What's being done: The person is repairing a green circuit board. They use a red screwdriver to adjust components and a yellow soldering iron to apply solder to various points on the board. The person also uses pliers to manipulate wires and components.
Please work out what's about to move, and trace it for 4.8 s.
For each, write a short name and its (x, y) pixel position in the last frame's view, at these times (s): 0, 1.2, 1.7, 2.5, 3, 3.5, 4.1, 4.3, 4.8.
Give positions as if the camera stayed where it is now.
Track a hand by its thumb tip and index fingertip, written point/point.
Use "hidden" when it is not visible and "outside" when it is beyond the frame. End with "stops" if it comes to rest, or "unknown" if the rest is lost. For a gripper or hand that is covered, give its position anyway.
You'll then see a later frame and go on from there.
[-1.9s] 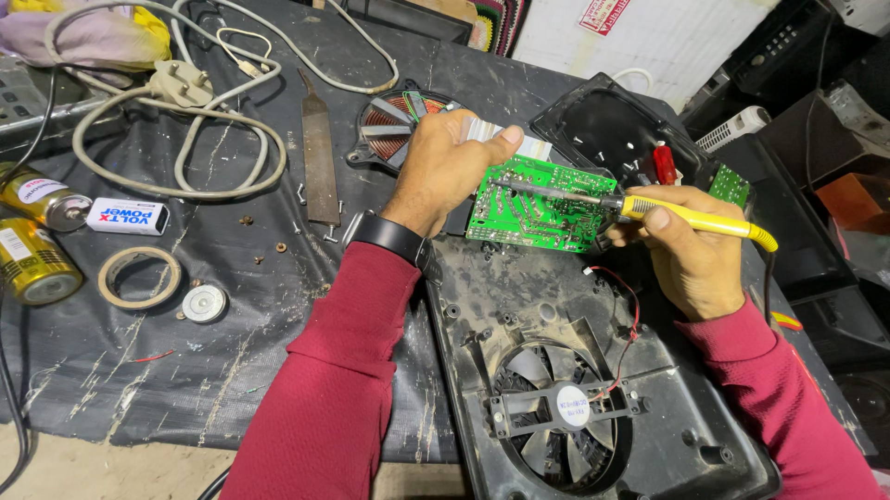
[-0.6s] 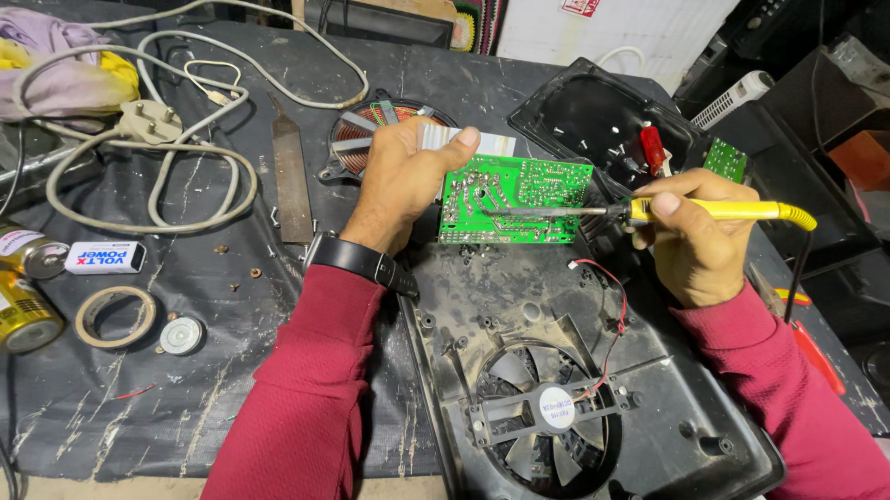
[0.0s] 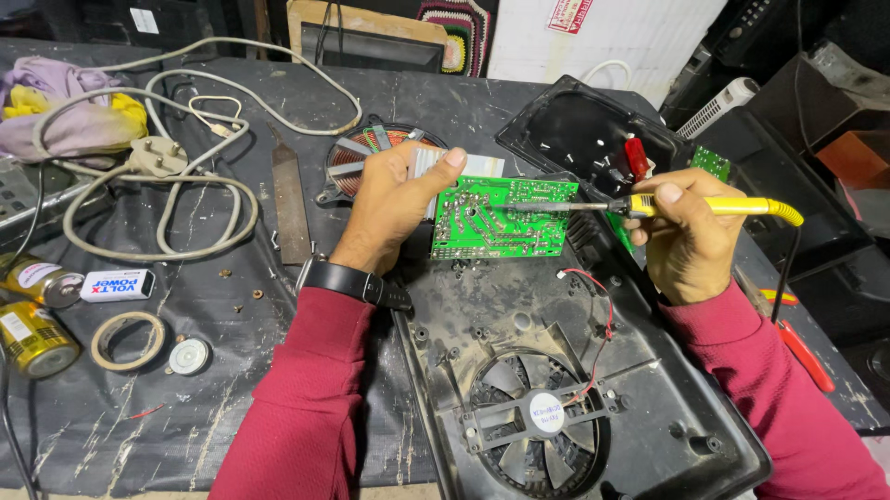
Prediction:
green circuit board with heatsink: (501, 217) (527, 276) (542, 264) (556, 262) (558, 265) (563, 263) (549, 261) (550, 255) (548, 234)
yellow soldering iron: (648, 206) (738, 171) (730, 168) (640, 230) (639, 233) (642, 225) (634, 218) (640, 215) (648, 194)
left hand: (459, 156)/(459, 169) (462, 280)/(457, 253) (459, 294)/(494, 249) (481, 292)/(513, 248) (504, 279)/(513, 245) (498, 285)/(522, 246) (484, 280)/(497, 262) (468, 293)/(486, 254) (518, 240)/(502, 225)
right hand: (673, 190)/(651, 191) (692, 174)/(673, 138) (649, 199)/(673, 141) (587, 286)/(598, 213) (583, 289)/(597, 219) (583, 285)/(605, 212) (582, 280)/(604, 209) (584, 269)/(615, 204) (576, 228)/(613, 173)

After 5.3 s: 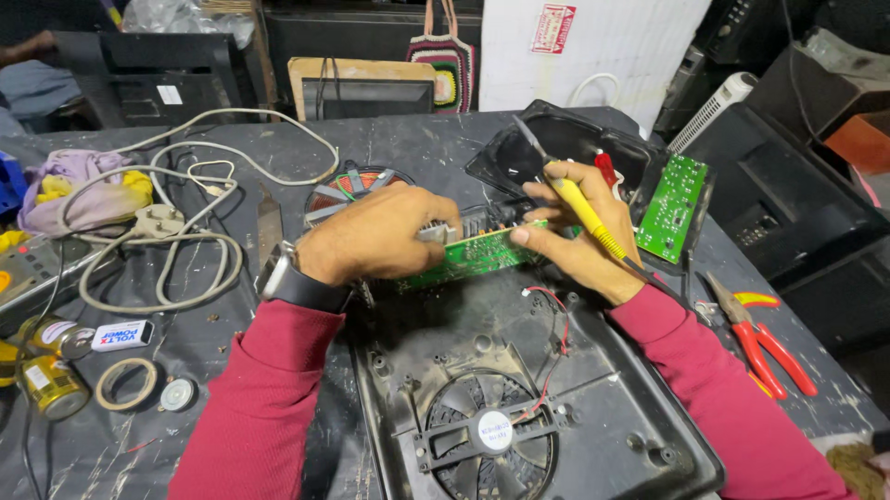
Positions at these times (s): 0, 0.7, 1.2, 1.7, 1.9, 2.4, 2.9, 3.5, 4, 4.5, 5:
green circuit board with heatsink: (470, 254) (398, 213) (456, 229) (448, 222) (451, 224) (449, 226) (457, 227) (448, 223) (427, 243) stops
yellow soldering iron: (570, 194) outside outside (792, 451) stops
left hand: (434, 254)/(450, 238) (438, 215)/(426, 210) (433, 213)/(422, 203) (430, 208)/(421, 198) (435, 210)/(424, 201) (434, 204)/(426, 204) (443, 207)/(435, 202) (437, 203)/(427, 203) (435, 198)/(429, 198) stops
right hand: (521, 234)/(550, 172) outside (807, 481)/(792, 473) (799, 339)/(800, 339) (611, 200)/(609, 190) (591, 191)/(593, 179) (610, 187)/(608, 179) (582, 164)/(581, 165) (438, 224)/(439, 215) (437, 221)/(436, 212) (437, 216)/(443, 212)

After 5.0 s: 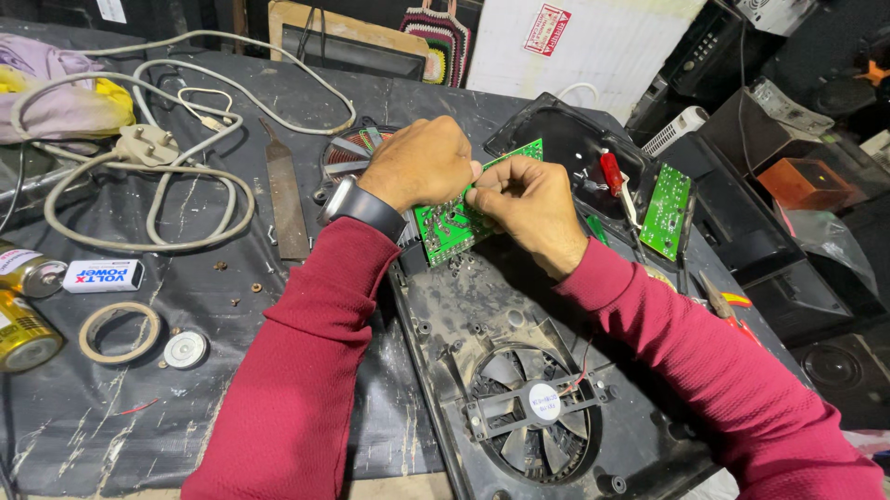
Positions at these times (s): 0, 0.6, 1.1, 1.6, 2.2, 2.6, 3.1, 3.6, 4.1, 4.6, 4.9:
green circuit board with heatsink: (452, 222) (462, 220) (484, 210) (483, 204) (475, 203) (476, 204) (472, 203) (471, 204) (466, 198) stops
dark red screwdriver: (612, 174) (612, 174) (611, 167) (633, 144) (778, 133) (673, 213) (664, 210) (756, 208) (649, 206) (617, 218) (617, 218)
orange-red screwdriver: (692, 350) (692, 350) (692, 350) (692, 350) (692, 350) (692, 350) (692, 350) (692, 350) (692, 350) (699, 338) (781, 330)
left hand: (473, 171)/(461, 171) (473, 196)/(459, 179) (463, 193)/(457, 183) (461, 188)/(454, 181) (456, 187)/(449, 180) (460, 187)/(454, 179) (457, 185)/(448, 178) (456, 186)/(446, 179) (449, 184)/(436, 185) (445, 187)/(434, 185) (447, 182)/(437, 173)
right hand: (473, 194)/(479, 191) (479, 198)/(521, 204) (612, 166)/(623, 167) (629, 151)/(651, 160) (742, 156)/(844, 93) (651, 219)/(761, 213) (637, 206)/(754, 185) (731, 197)/(768, 198) (632, 220)/(632, 205) (678, 356)/(718, 317) (808, 354)/(835, 330)

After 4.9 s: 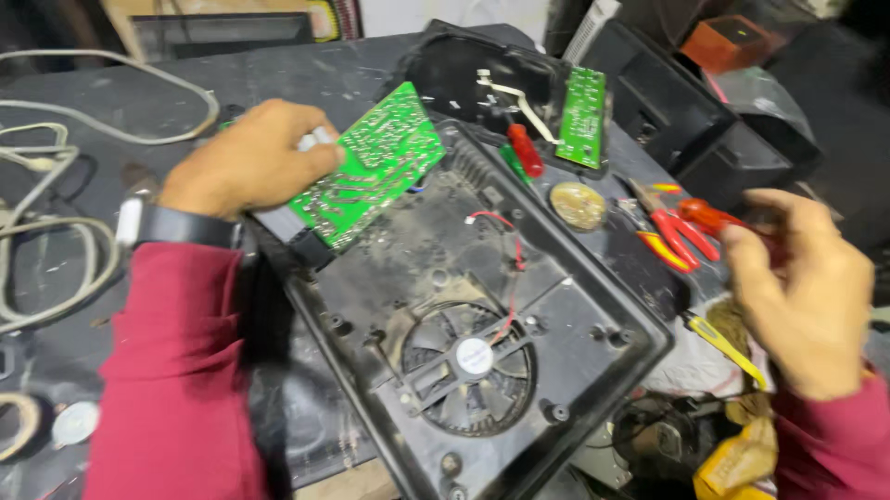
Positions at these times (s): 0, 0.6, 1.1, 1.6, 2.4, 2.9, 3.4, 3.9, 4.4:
green circuit board with heatsink: (364, 167) (372, 171) (378, 170) (381, 167) (375, 171) (381, 170) (377, 166) (383, 166) (385, 169)
orange-red screwdriver: (706, 218) (519, 239) (506, 236) (505, 231) (464, 195) (447, 190) (477, 189) (495, 197) (510, 210)
left hand: (335, 156)/(326, 149) (348, 160)/(339, 149) (352, 160)/(343, 148) (350, 158)/(341, 147) (351, 147)/(346, 140) (356, 144)/(343, 137) (361, 136)/(348, 143) (368, 134)/(347, 135) (361, 134)/(351, 130)
right hand: (735, 236)/(757, 204) (565, 273)/(556, 241) (544, 271)/(536, 237) (539, 264)/(528, 233) (523, 229)/(512, 196) (495, 221)/(506, 195) (465, 205)/(527, 203) (491, 214)/(540, 218) (497, 212)/(535, 239)

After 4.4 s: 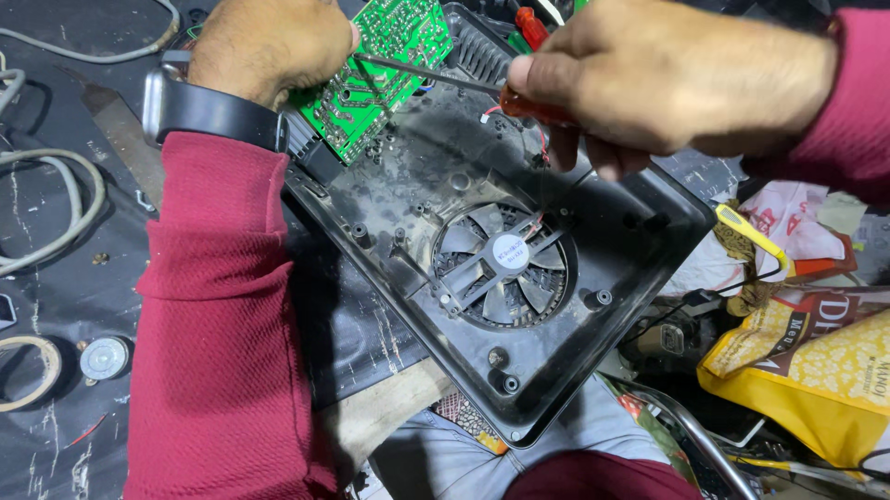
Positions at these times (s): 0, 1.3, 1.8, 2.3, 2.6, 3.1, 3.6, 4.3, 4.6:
green circuit board with heatsink: (373, 75) (375, 90) (380, 88) (385, 86) (389, 85) (373, 69) (360, 67) stops
yellow soldering iron: (744, 228) (744, 228) (744, 228) (744, 228) (744, 228) (744, 228) (744, 228) (619, 43) outside
orange-red screwdriver: (521, 101) (533, 133) (541, 130) (523, 125) (574, 131) (704, 118) (679, 131) stops
left hand: (342, 31)/(329, 29) (362, 29)/(345, 24) unknown
right hand: (516, 91)/(558, 123) (527, 163)/(535, 110) (538, 151)/(531, 110) (534, 178)/(501, 131) (561, 147)/(536, 112) (695, 145)/(685, 116) (746, 231)/(696, 255) (782, 64)/(750, 74) outside

